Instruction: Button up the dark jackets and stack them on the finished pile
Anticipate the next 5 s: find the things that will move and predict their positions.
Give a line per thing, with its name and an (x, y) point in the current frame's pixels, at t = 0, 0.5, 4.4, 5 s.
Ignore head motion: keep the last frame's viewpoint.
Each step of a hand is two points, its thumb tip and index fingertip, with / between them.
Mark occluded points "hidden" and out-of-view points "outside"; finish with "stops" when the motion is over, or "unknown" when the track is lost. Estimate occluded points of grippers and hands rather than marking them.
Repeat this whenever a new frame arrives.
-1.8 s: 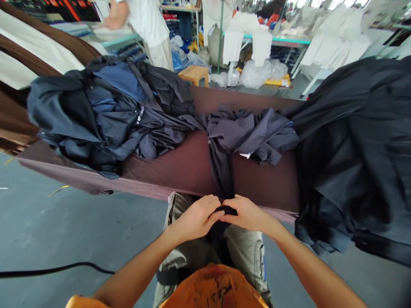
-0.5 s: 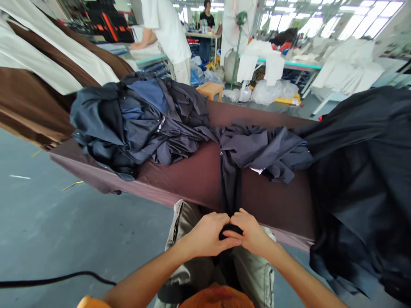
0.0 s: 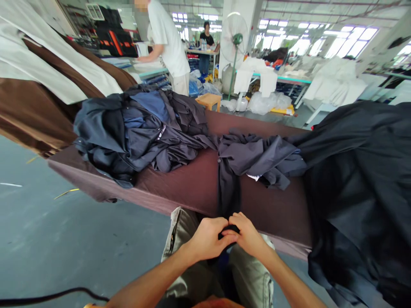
dark hooded jacket with snap buttons: (241, 160) (243, 161) (216, 194) (208, 202)
left hand: (237, 235)/(227, 236) (236, 233)/(228, 235) (152, 179)/(165, 171) (158, 228)/(177, 212)
right hand: (223, 228)/(229, 232) (220, 227)/(227, 233) (281, 229)/(292, 243) (213, 197)/(212, 192)

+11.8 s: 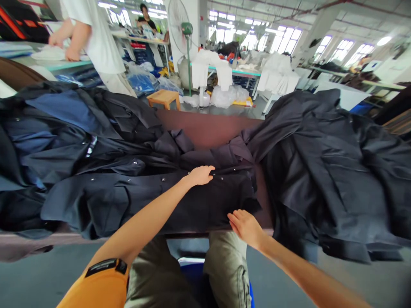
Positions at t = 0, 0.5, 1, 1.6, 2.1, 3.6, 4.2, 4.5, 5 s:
dark hooded jacket with snap buttons: (170, 192) (171, 191) (182, 190) (186, 191) (185, 197) (184, 197) (180, 200) (182, 201) (188, 201)
left hand: (211, 176)/(213, 168) (229, 177)/(225, 169) (239, 173)/(242, 172) (243, 198)/(245, 200) (239, 207)/(244, 207) (242, 216)/(239, 218) (238, 212)/(235, 216) (240, 217)/(237, 218) (237, 217)/(235, 223)
right hand: (231, 221)/(227, 219) (249, 191)/(249, 191) (252, 212)/(249, 201) (248, 219)/(249, 223) (250, 208)/(248, 205) (238, 220)/(239, 210) (231, 216)/(235, 215) (235, 217)/(236, 218) (235, 219)/(234, 220)

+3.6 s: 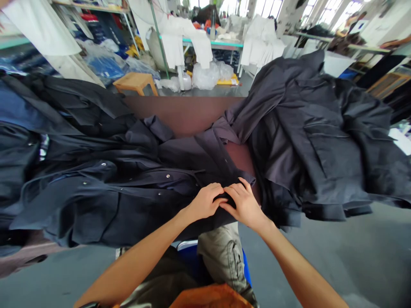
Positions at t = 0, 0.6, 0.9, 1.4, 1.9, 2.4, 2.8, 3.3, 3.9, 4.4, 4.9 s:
left hand: (225, 197)/(223, 200) (222, 194)/(220, 199) (225, 199)/(223, 200) (222, 199)/(221, 205) (223, 200)/(221, 201) (225, 200)/(221, 202) (224, 198)/(222, 201) (221, 198)/(217, 204) (220, 200)/(218, 204) (219, 199)/(216, 206) (222, 202)/(218, 202)
right hand: (221, 202)/(222, 192) (216, 199)/(221, 198) (220, 199)/(222, 200) (221, 201)/(220, 202) (220, 201)/(224, 204) (221, 200)/(226, 204) (220, 200)/(226, 204) (213, 202)/(221, 205) (217, 204)/(221, 206) (216, 204)/(221, 206) (216, 202)/(224, 204)

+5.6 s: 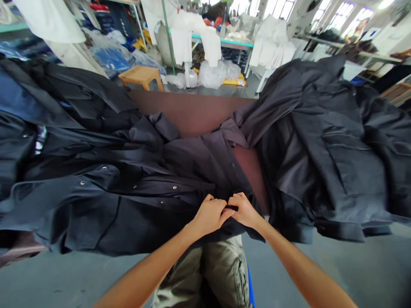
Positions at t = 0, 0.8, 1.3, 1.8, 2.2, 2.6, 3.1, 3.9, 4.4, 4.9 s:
left hand: (232, 211)/(225, 213) (233, 208)/(225, 215) (227, 209)/(229, 204) (195, 205)/(200, 201) (203, 213)/(205, 205) (199, 215)/(202, 213) (203, 219)/(201, 216) (201, 218)/(197, 215) (204, 216)/(197, 219) (205, 213)/(198, 216)
right hand: (223, 208)/(232, 214) (225, 206)/(237, 213) (232, 207)/(242, 212) (212, 201)/(212, 192) (216, 191)/(213, 190) (211, 199)/(206, 199) (209, 210)/(202, 211) (205, 218)/(203, 223) (202, 215)/(202, 222) (204, 212)/(202, 218)

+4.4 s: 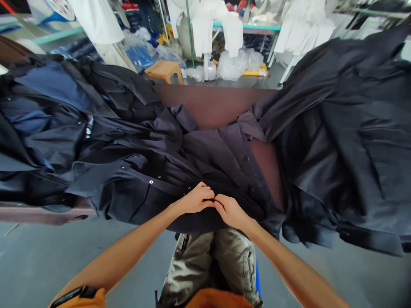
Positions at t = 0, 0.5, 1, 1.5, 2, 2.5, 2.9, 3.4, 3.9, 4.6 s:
dark hooded jacket with snap buttons: (186, 176) (187, 178) (187, 177) (186, 178) (185, 181) (178, 182) (178, 184) (172, 189) (172, 190) (177, 184)
left hand: (217, 204)/(210, 205) (218, 200)/(211, 203) (220, 206)/(216, 200) (215, 208)/(216, 203) (178, 195)/(185, 190) (170, 203)/(180, 199) (168, 215)/(173, 211) (169, 220)/(170, 218) (172, 219)/(167, 218) (179, 213)/(176, 212)
right hand: (215, 202)/(215, 208) (217, 200)/(215, 205) (220, 198)/(225, 209) (223, 204)/(219, 208) (223, 197)/(218, 191) (186, 200)/(190, 194) (186, 203)/(185, 205) (178, 208)/(177, 212) (174, 216)/(170, 220) (183, 211)/(178, 215)

